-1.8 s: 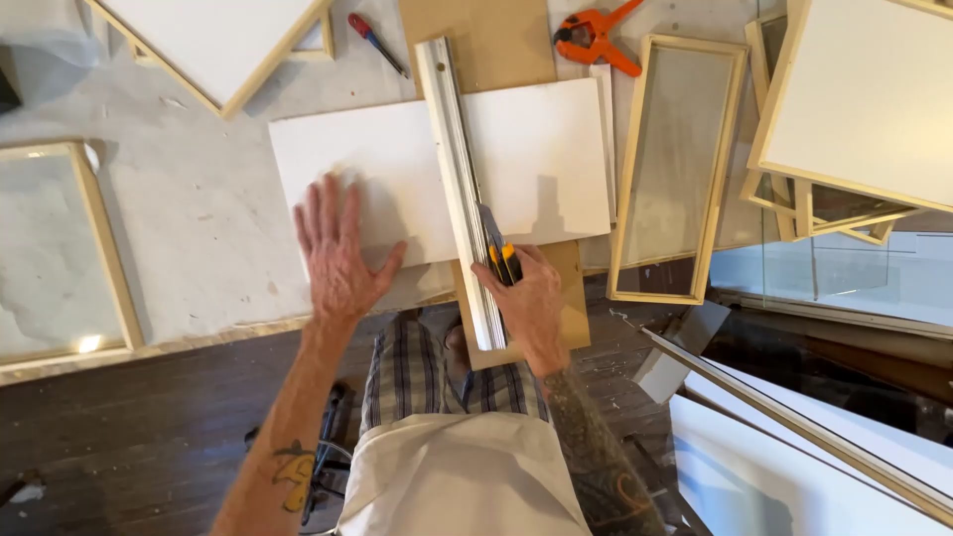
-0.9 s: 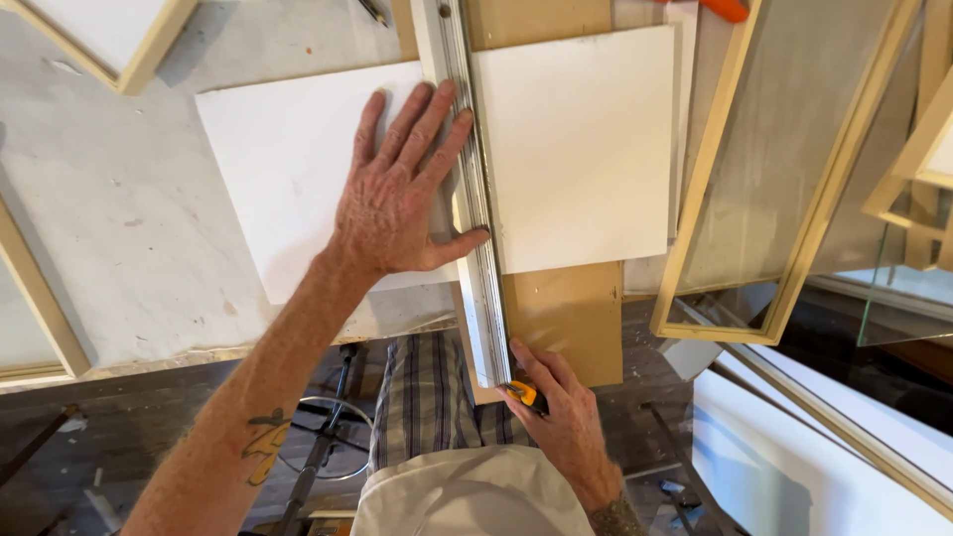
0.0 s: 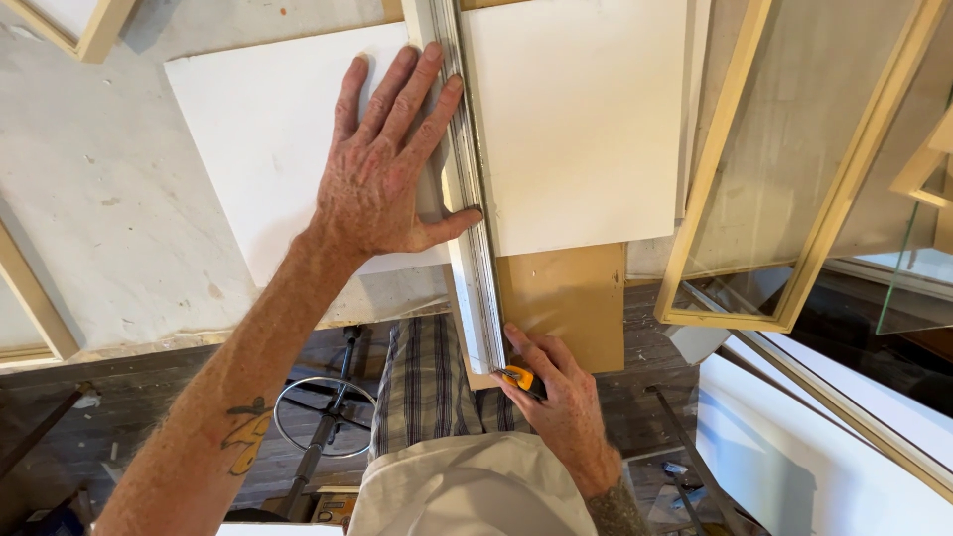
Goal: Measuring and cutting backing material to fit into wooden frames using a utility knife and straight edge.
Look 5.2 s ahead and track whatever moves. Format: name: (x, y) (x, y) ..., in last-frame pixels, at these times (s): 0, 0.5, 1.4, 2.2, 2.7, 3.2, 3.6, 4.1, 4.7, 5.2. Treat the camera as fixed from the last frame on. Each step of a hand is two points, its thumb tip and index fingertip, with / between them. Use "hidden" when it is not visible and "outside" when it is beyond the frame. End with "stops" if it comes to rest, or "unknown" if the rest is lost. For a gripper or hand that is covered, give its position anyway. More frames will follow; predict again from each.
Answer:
orange and black utility knife: (520, 378) (521, 377) (521, 378) (524, 326) (519, 329) (534, 257) (499, 130) (501, 108) (475, 91) (486, 141)
left hand: (487, 213)/(458, 83) (486, 211)/(456, 83) (486, 213)/(456, 83) (486, 244)/(456, 79) (488, 244)/(458, 76) (498, 244)/(461, 73) (494, 228)/(464, 69) (484, 241)/(465, 82) stops
right hand: (497, 377)/(512, 329) (498, 379)/(511, 327) (497, 380)/(510, 328) (514, 349)/(535, 293) (509, 349)/(529, 293) (530, 277)/(544, 218) (493, 155)/(509, 95) (496, 134)/(515, 76) (472, 120)/(485, 54) (482, 164)/(493, 107)

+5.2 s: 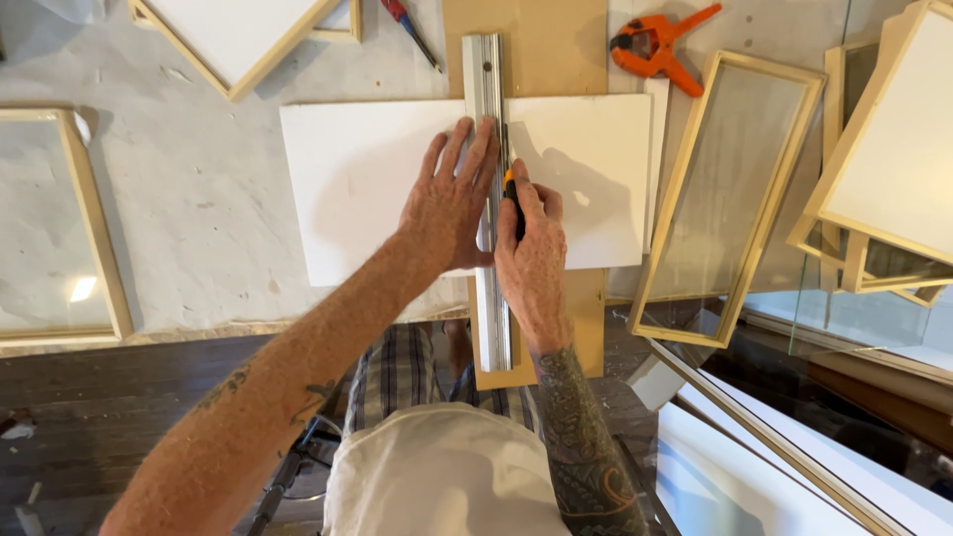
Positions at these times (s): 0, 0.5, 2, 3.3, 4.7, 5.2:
metal straight edge: (488, 203) (488, 200) (487, 201) (490, 203) (476, 199) (633, 243)
orange and black utility knife: (511, 186) (517, 294) (503, 158) (578, 322) (495, 320) (655, 396)
white backing board: (468, 189) (468, 189) (468, 189) (468, 189) (468, 189) (396, 201)
left hand: (499, 265)/(495, 144) (499, 270)/(496, 143) (508, 264)/(496, 140) (500, 268)/(498, 141) (393, 156)/(362, 62) (397, 250)/(287, 228)
right hand: (509, 201)/(517, 165) (515, 310)/(524, 266) (502, 188)/(515, 131) (570, 351)/(609, 296) (458, 349)/(499, 328) (590, 407)/(627, 391)

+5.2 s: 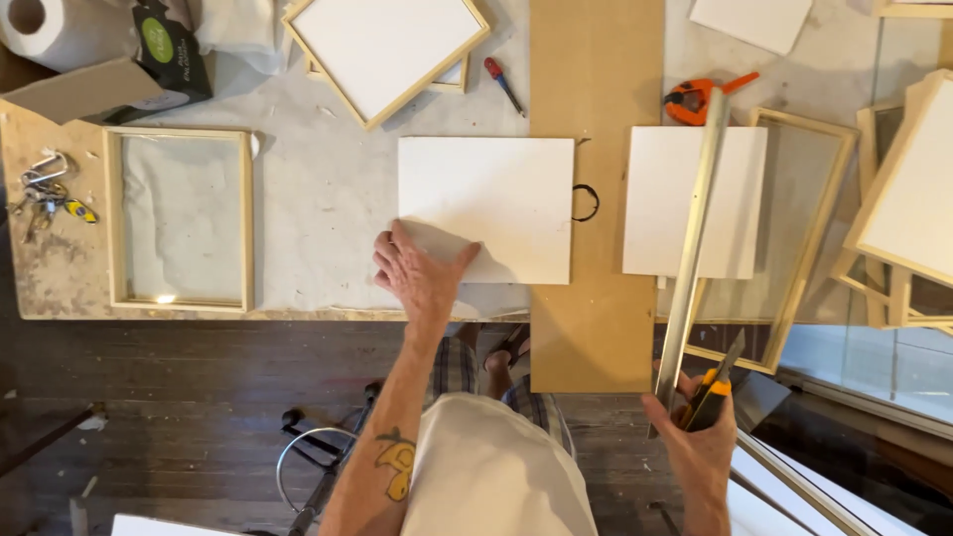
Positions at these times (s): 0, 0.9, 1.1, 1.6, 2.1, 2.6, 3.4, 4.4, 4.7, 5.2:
metal straight edge: (691, 253) (601, 249) (567, 229) (558, 220) (559, 220) (562, 219) (566, 218) stops
orange and black utility knife: (712, 393) (603, 377) (577, 348) (571, 363) (574, 378) (580, 378) (582, 379) (599, 367) (590, 359) (588, 354)
white backing board: (484, 210) (520, 217) (511, 216) (517, 207) stops
left hand: (482, 249)/(395, 225) (529, 178)/(536, 142) (542, 210)/(550, 161) (578, 242)/(573, 169) (574, 243)/(570, 167) (577, 247)/(576, 169) stops
right hand: (649, 401)/(684, 389) (561, 384)/(599, 372) (542, 358)/(577, 349) (540, 375)/(576, 339) (571, 386)/(576, 340) (573, 380)/(579, 342) (576, 382)/(582, 340) (587, 377)/(603, 343) (585, 371)/(599, 337) (583, 365)/(593, 335)

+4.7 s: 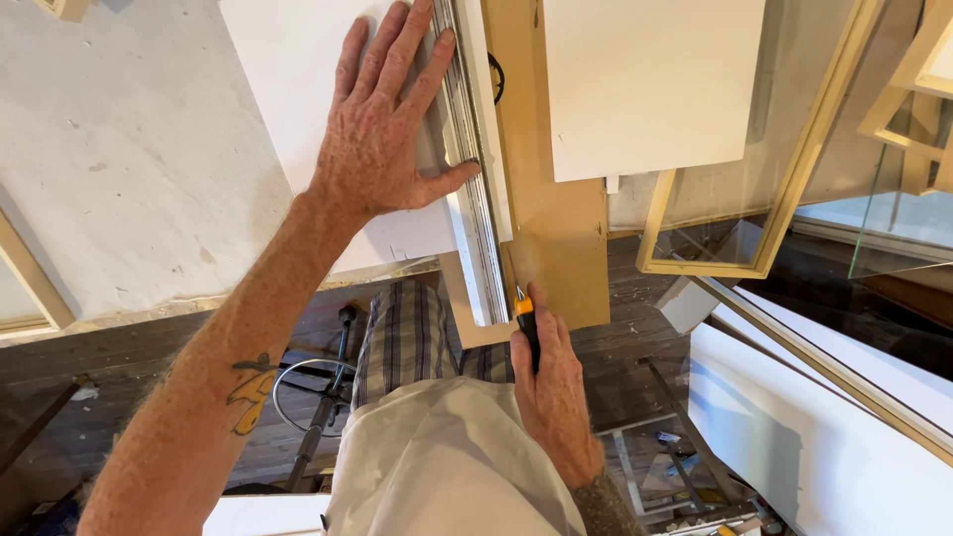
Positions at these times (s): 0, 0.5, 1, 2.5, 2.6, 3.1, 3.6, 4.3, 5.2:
orange and black utility knife: (526, 319) (521, 315) (492, 98) (478, 41) (478, 40) (487, 41) (530, 310) (522, 307) (539, 314)
left hand: (488, 165)/(451, 39) (485, 166)/(453, 36) (483, 172)/(458, 29) (475, 170)/(464, 34) (476, 171)/(463, 36) (479, 182)/(463, 33) (487, 216)/(451, 34) stops
right hand: (519, 338)/(536, 285) (513, 334)/(527, 285) (481, 144)/(496, 78) (476, 69)/(487, 17) (476, 69)/(487, 17) (489, 71)/(493, 27) (525, 337)/(545, 281) (488, 327)/(516, 314) (501, 325)/(521, 303)

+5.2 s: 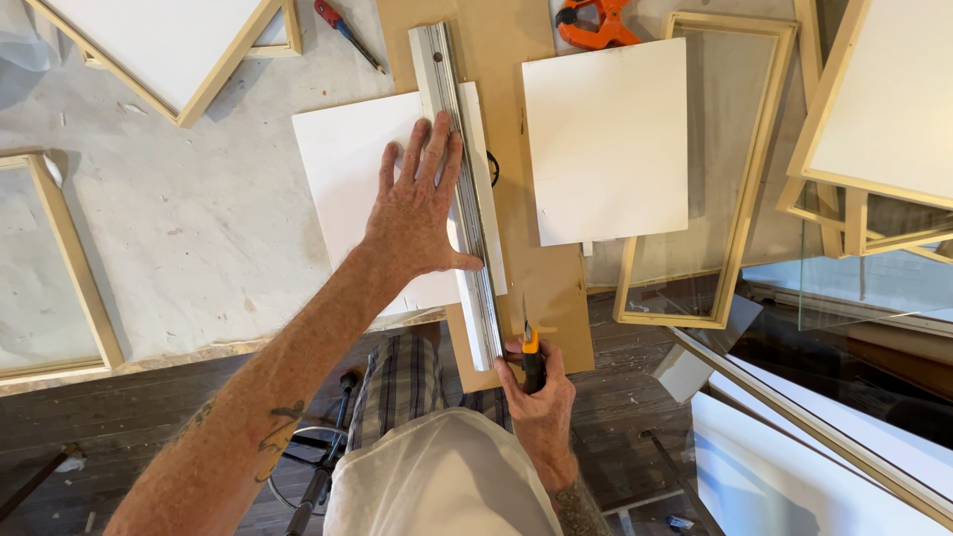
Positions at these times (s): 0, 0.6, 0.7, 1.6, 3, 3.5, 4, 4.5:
right hand: (498, 364)/(516, 346) (497, 363)/(514, 348) (498, 364)/(514, 346) (498, 361)/(517, 344) (497, 362)/(516, 347) (499, 361)/(517, 346) (515, 367)/(532, 330) (508, 372)/(521, 331)

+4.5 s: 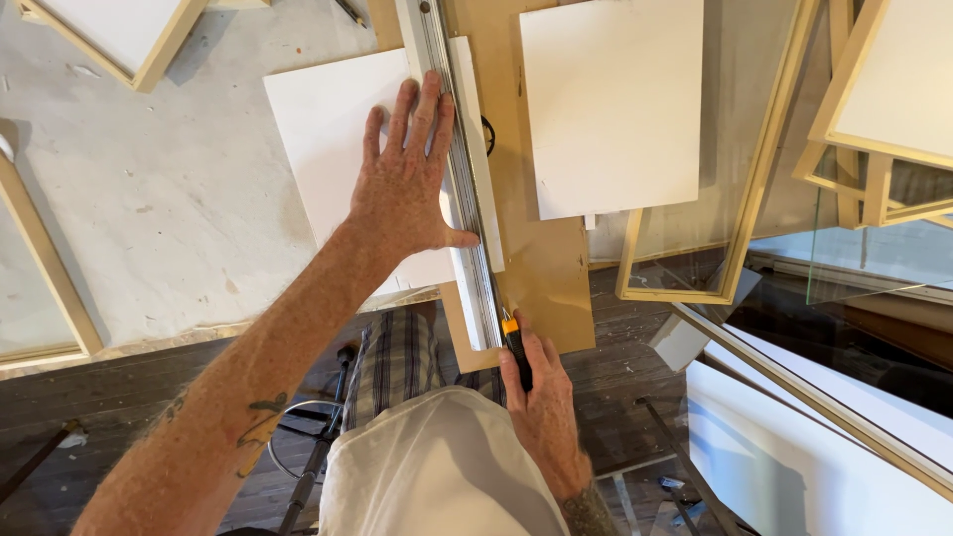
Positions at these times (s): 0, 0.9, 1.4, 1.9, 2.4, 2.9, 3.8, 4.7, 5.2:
orange and black utility knife: (512, 337) (479, 112) (492, 102) (465, 87) (468, 101) (475, 139) (502, 318) (458, 99) (460, 110)
right hand: (506, 353)/(518, 310) (483, 124)/(490, 102) (501, 117)/(510, 77) (473, 103)/(476, 63) (465, 122)/(474, 70) (474, 158)/(482, 110) (498, 348)/(512, 289) (465, 135)/(466, 66) (466, 145)/(467, 77)

